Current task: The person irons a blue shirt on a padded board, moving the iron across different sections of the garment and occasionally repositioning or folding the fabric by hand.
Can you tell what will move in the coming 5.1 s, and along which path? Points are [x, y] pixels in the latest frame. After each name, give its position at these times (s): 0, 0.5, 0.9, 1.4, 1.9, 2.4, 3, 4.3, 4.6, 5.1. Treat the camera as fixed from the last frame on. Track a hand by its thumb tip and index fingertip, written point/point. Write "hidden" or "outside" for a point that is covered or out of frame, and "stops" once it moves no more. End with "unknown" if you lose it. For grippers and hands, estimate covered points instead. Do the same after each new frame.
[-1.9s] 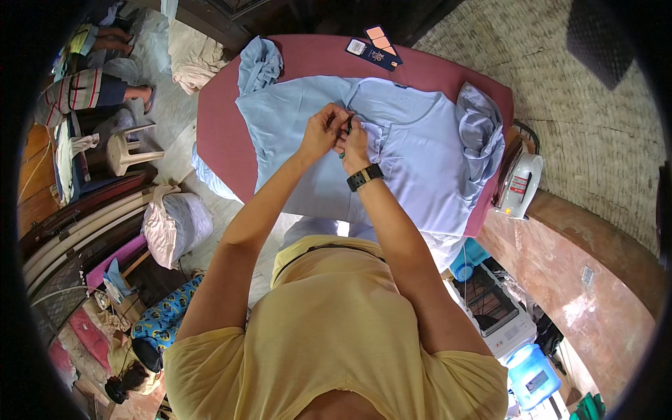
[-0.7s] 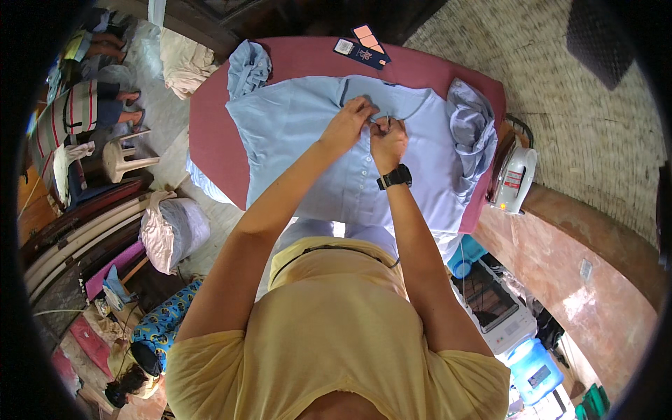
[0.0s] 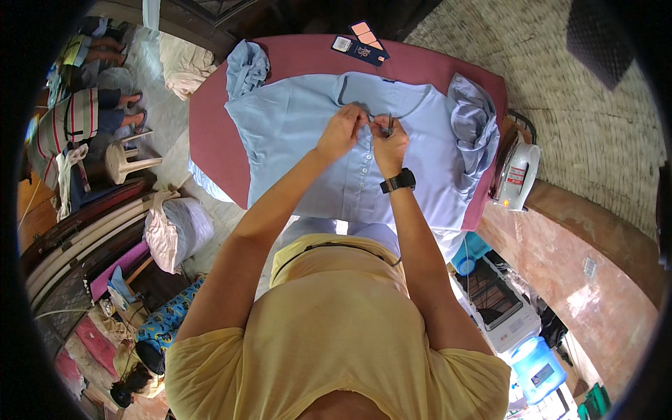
light blue shirt: [364, 160] [365, 160] [365, 161] [365, 161] [364, 163] [365, 162] [334, 154] [367, 152] [371, 156] [375, 158]
white clothes iron: [516, 174] [516, 174] [516, 174] [516, 174] [516, 174] [516, 174] [516, 174] [516, 174] [516, 174] [528, 183]
small dark thread snips: [388, 126] [387, 127] [389, 127] [389, 125] [380, 131] [381, 132] [243, 131] [214, 138] stops
left hand: [361, 123]/[362, 120] [364, 118]/[364, 116] [364, 118]/[365, 114] [366, 124]/[361, 117] [366, 126]/[363, 118] [368, 126]/[365, 119] [251, 122]/[242, 114] [339, 68]/[328, 56] [422, 120]/[431, 105] [426, 91]/[427, 81]
right hand: [374, 123]/[377, 121] [372, 125]/[375, 120] [372, 125]/[375, 120] [382, 122]/[390, 120] [377, 126]/[381, 126] [378, 127]/[382, 127] [335, 120]/[335, 112] [456, 108]/[454, 98] [480, 116]/[491, 112] [546, 164]/[542, 177]

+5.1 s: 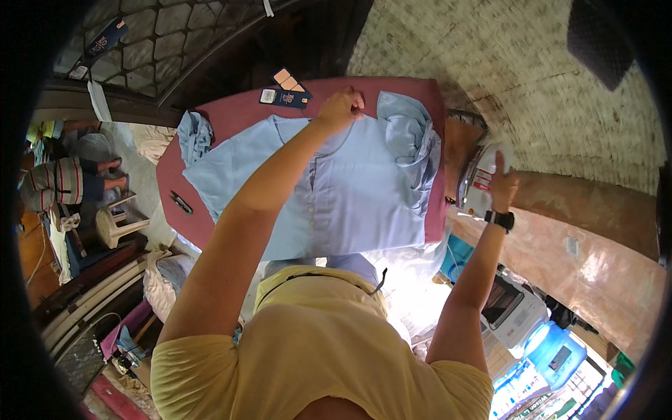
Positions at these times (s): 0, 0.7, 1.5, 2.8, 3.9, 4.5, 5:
light blue shirt: [320, 195] [311, 193] [311, 192] [302, 194] [310, 192] stops
white clothes iron: [483, 178] [367, 137] [351, 132] [305, 171] [267, 151] [305, 168] [362, 133]
left hand: [360, 116]/[359, 106] [317, 80]/[319, 76] [304, 158]/[303, 151] [279, 119]/[273, 117] [237, 143]/[228, 141] [270, 87]/[254, 77] [290, 92]/[295, 64]
right hand: [499, 153]/[500, 167] [363, 111]/[381, 128] [342, 108]/[366, 119] [293, 168]/[321, 162] [261, 154]/[286, 140] [296, 164]/[320, 157] [356, 117]/[379, 126]

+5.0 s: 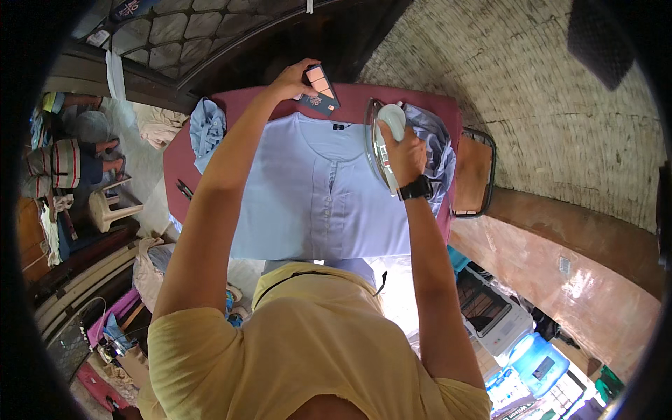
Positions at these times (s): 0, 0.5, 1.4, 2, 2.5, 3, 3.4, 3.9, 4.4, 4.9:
white clothes iron: [387, 145] [382, 134] [355, 109] [339, 103] [338, 101] [370, 104] [381, 155] [377, 133] [376, 136] [380, 201]
bunch of cardboard garment tags: [320, 91] [323, 176] [320, 175] [320, 175] [320, 175] [320, 175] [320, 175] [320, 175] [326, 172] [323, 126]
left hand: [313, 92]/[320, 64] [314, 192]/[323, 171] [299, 121]/[290, 116] [284, 111]/[286, 106] [286, 106]/[287, 106] [288, 108]/[288, 107] [290, 111]/[288, 107] [294, 115]/[287, 109] [334, 183]/[311, 164] [317, 115]/[314, 119]
right hand: [381, 128]/[400, 138] [374, 115]/[394, 125] [349, 123]/[352, 94] [329, 115]/[341, 90] [329, 111]/[343, 90] [347, 82]/[372, 89] [377, 132]/[392, 148] [371, 110]/[389, 123] [369, 112]/[387, 124] [371, 193]/[383, 190]

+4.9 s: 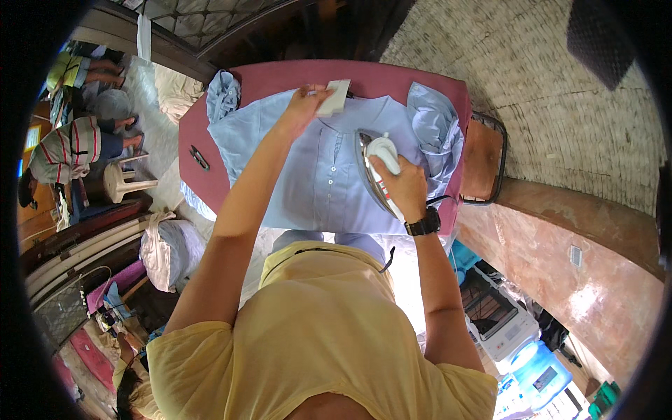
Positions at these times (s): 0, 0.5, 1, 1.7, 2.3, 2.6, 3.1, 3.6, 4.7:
light blue shirt: [332, 170] [335, 170] [333, 168] [343, 166] [340, 170] [340, 170] [348, 175] [332, 169] [334, 168]
white clothes iron: [384, 171] [372, 165] [372, 171] [301, 190] [298, 182] [295, 180] [309, 189] [355, 212] [368, 194]
bunch of cardboard garment tags: [334, 98] [340, 56] stops
left hand: [329, 86]/[326, 92] [327, 135]/[331, 126] [336, 137]/[333, 129] [344, 133]/[345, 124] [343, 133]/[343, 124] [341, 128]/[344, 126] [342, 125]/[347, 124] [360, 137]/[356, 127] [316, 102]/[317, 98]
right hand: [374, 160]/[389, 162] [356, 159]/[379, 163] [362, 163]/[375, 171] [299, 180]/[299, 193] [303, 165]/[296, 183] [301, 161]/[293, 178] [316, 171]/[309, 190] [348, 209]/[360, 211] [359, 184]/[375, 186]

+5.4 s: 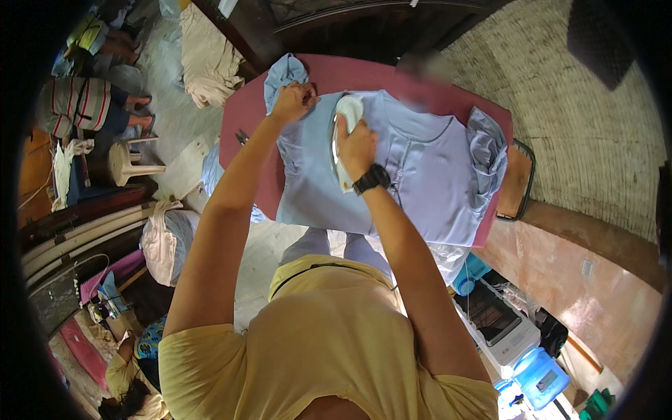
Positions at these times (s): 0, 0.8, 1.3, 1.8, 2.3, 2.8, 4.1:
white clothes iron: [346, 136] [327, 206] [304, 204] [351, 166] [358, 186] [449, 173] [456, 165]
left hand: [318, 99]/[311, 97] [306, 115]/[312, 100] [306, 114]/[312, 98] [320, 124]/[335, 107] [340, 118]/[351, 100] [384, 127]/[389, 110] [446, 115]/[440, 110]
right hand: [338, 115]/[354, 127] [312, 204]/[320, 204] [283, 206]/[298, 206] [350, 145]/[351, 155] [351, 166]/[356, 177] [458, 149]/[452, 163] [457, 144]/[454, 160]

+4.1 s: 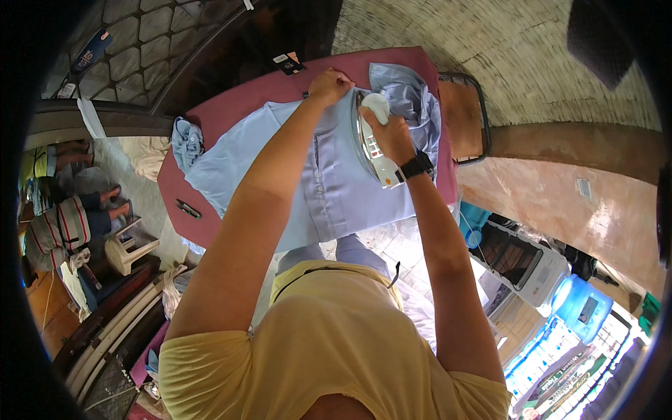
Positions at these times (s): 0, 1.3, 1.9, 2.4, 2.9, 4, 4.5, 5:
white clothes iron: [377, 134] [420, 203] [353, 219] [365, 218] [367, 218] [356, 225] [328, 233] [324, 227]
left hand: [354, 86]/[347, 84] [262, 198]/[257, 191] [246, 244]/[237, 242] [326, 228]/[319, 230] [324, 229]/[318, 231] [295, 237]/[289, 234] [236, 237]/[233, 241] [232, 233]/[232, 238]
right hand: [363, 115]/[376, 130] [414, 214]/[432, 202] [343, 238]/[357, 217] [353, 238]/[368, 218] [355, 240]/[374, 220] [344, 248]/[359, 227] [319, 256]/[335, 235] [310, 242]/[329, 228]

